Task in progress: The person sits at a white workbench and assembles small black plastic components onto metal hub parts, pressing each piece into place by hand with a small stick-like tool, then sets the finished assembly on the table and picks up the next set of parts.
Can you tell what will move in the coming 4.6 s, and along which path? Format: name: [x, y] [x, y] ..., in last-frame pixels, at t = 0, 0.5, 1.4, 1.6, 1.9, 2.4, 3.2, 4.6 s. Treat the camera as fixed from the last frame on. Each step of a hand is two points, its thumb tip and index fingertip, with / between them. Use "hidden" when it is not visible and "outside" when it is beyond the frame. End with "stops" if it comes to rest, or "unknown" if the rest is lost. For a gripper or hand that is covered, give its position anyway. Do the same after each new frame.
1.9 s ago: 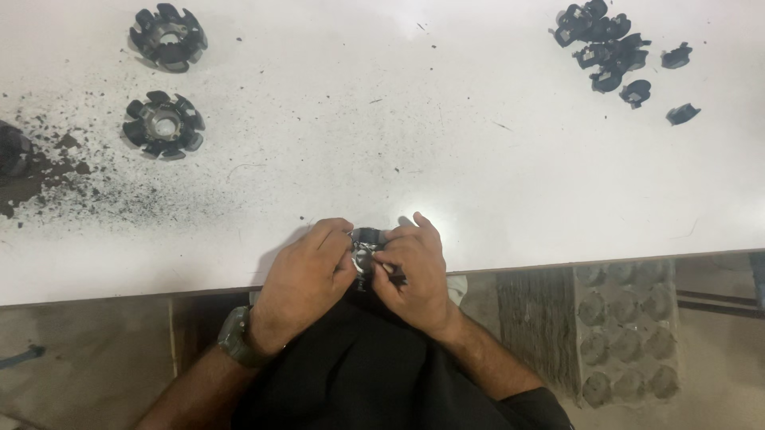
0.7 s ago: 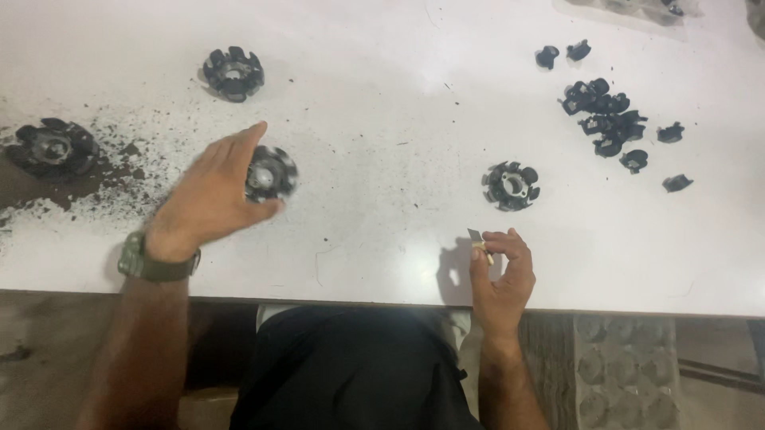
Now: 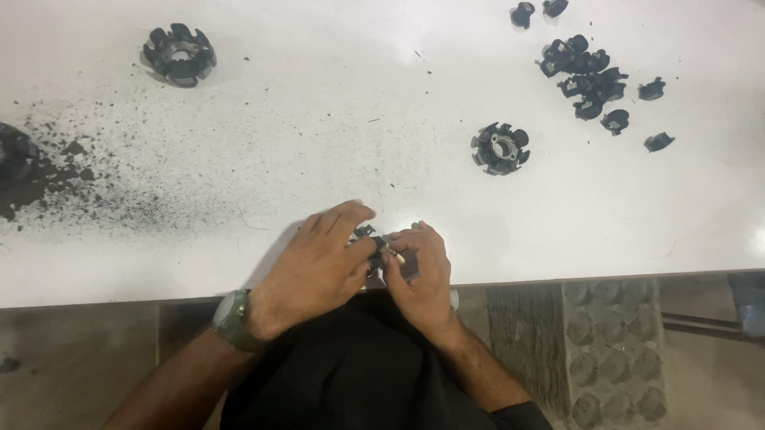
left hand: [366, 266]/[368, 244] [357, 267]/[350, 253] [366, 249]/[359, 243] [364, 248]/[359, 243] [363, 246]/[358, 242] [359, 238]/[353, 218] [352, 237]/[351, 226] [354, 242]/[351, 233]

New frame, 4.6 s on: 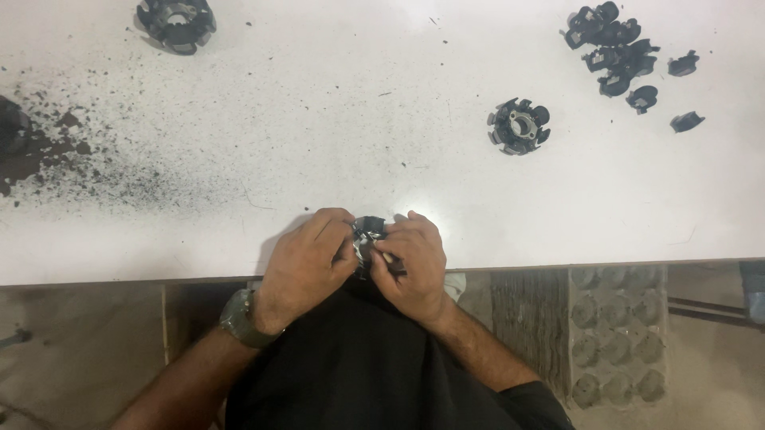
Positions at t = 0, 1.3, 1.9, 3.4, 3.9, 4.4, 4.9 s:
black lobed ring with metal hub: [365, 244] [527, 256] [546, 220] stops
black lobed ring with metal hub: [176, 20] [349, 263] [413, 275] [422, 250] [430, 253] [433, 249] [434, 246]
small blade with yellow grip: [386, 256] [532, 262] [449, 286] [463, 247] [462, 268] [458, 262] [465, 263]
left hand: [349, 241]/[346, 232] [375, 293]/[334, 232] [423, 300]/[414, 262] [398, 265]/[394, 248] [429, 259]/[425, 241] [429, 257]/[425, 245] [429, 246]/[427, 239]
right hand: [375, 250]/[381, 244] [522, 261]/[534, 261] [440, 286]/[449, 279] [452, 246]/[461, 234] [451, 267]/[461, 255] [448, 258]/[453, 249] [455, 259]/[461, 251]

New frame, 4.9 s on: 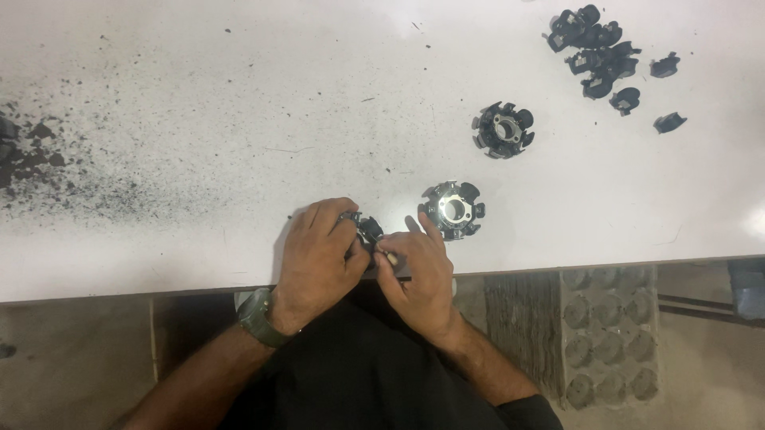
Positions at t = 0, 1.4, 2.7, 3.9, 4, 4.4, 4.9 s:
black lobed ring with metal hub: [356, 240] [355, 240] [358, 244] [523, 165] stops
black lobed ring with metal hub: hidden hidden [223, 98] [340, 223] [343, 225] [338, 223] [345, 219]
small blade with yellow grip: [388, 257] [393, 241] [383, 256] [403, 226] [388, 226] [379, 232] [379, 234]
left hand: [356, 241]/[353, 234] [352, 231]/[355, 215] [354, 252]/[348, 232] [361, 261]/[333, 187] [357, 247]/[329, 217] [294, 246]/[288, 238] [348, 226]/[342, 208]
right hand: [381, 254]/[383, 245] [383, 240]/[386, 230] [371, 249]/[372, 240] [401, 232]/[408, 222] [380, 226]/[386, 215] [368, 229]/[376, 217] [371, 231]/[375, 219]

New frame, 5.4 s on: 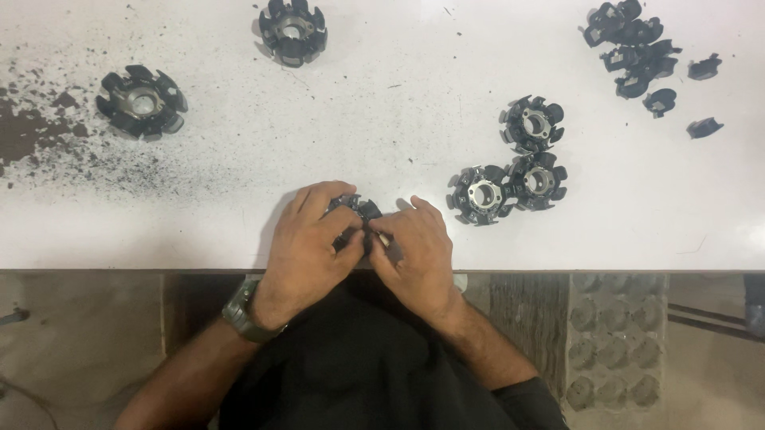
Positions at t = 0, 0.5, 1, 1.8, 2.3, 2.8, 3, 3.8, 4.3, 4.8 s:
black lobed ring with metal hub: [354, 225] [357, 222] [352, 228] [350, 229] [364, 235] [362, 234] [361, 235] [359, 236] [429, 225] [494, 202]
small blade with yellow grip: [381, 238] [388, 243] [388, 240] [391, 233] [390, 243] [387, 242] [388, 240] [376, 247] [392, 234] [407, 222]
left hand: [357, 235]/[354, 223] [357, 226]/[351, 220] [353, 225]/[344, 211] [340, 220]/[343, 205] [351, 225]/[352, 209] [353, 222]/[349, 210] [346, 232]/[347, 212] [344, 236]/[344, 221] [301, 227]/[300, 218] [323, 210]/[312, 185]
right hand: [376, 237]/[376, 225] [377, 238]/[381, 229] [376, 236]/[379, 227] [382, 230]/[387, 221] [381, 241]/[386, 231] [378, 240]/[381, 228] [376, 240]/[379, 227] [367, 246]/[369, 236] [441, 237]/[448, 228] [419, 239]/[419, 228]

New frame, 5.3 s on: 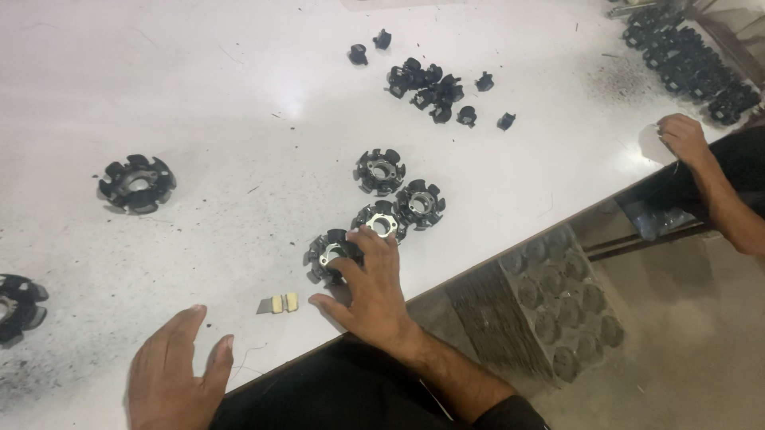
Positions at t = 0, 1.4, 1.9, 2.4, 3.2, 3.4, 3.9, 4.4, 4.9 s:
black lobed ring with metal hub: [379, 225] [433, 205] [462, 215] [612, 112] [613, 76] [613, 76] [613, 76] hidden hidden
black lobed ring with metal hub: [418, 204] [418, 209] [448, 220] [602, 118] [610, 80] [610, 80] [610, 80] hidden hidden
black lobed ring with metal hub: [333, 257] [435, 202] [465, 213] [617, 108] [615, 72] [615, 72] [615, 72] hidden hidden
black lobed ring with metal hub: [136, 184] [136, 184] [136, 184] [136, 184] [177, 163] [198, 232] [314, 306] [323, 298] [326, 294]
small blade with yellow grip: [279, 305] [279, 305] [279, 305] [279, 305] [315, 269] [320, 268] [361, 251] [351, 280] [350, 275]
left hand: [222, 344]/[195, 313] [210, 344]/[197, 339] unknown
right hand: [316, 302]/[333, 265] [409, 234]/[431, 211] [450, 237]/[473, 213] [499, 177]/[521, 164] [323, 275]/[327, 257] [330, 272]/[335, 260] [362, 258]/[366, 242] [344, 281]/[344, 268] [342, 276]/[341, 262]

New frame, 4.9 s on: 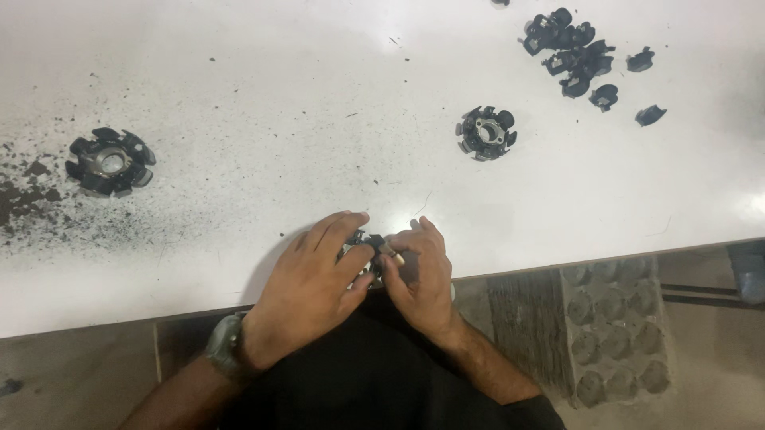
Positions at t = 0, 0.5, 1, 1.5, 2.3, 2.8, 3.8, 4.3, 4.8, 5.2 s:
black lobed ring with metal hub: [362, 259] [357, 261] [359, 258] [361, 254] [357, 260] [360, 262] [362, 263] [364, 262] [433, 215] [492, 182]
black lobed ring with metal hub: [110, 162] [110, 162] [110, 162] [110, 162] [110, 162] [110, 162] [110, 162] [110, 162] [110, 162] [225, 230]
small blade with yellow grip: [394, 256] [388, 275] [387, 275] [392, 275] [394, 264] [392, 261] [385, 272] [387, 275] [456, 215] [477, 217]
left hand: [365, 283]/[364, 253] [357, 264]/[355, 250] [364, 261]/[360, 252] [360, 255]/[353, 252] [356, 247]/[350, 237] [358, 252]/[356, 238] [350, 252]/[346, 244] [349, 259]/[343, 252] [202, 177]/[139, 113] [235, 262]/[210, 163]
right hand: [385, 257]/[390, 243] [379, 272]/[383, 262] [378, 268]/[382, 260] [381, 267]/[383, 259] [385, 258]/[387, 249] [382, 257]/[387, 248] [374, 266]/[378, 258] [375, 267]/[373, 257] [442, 214]/[449, 205] [469, 220]/[478, 213]

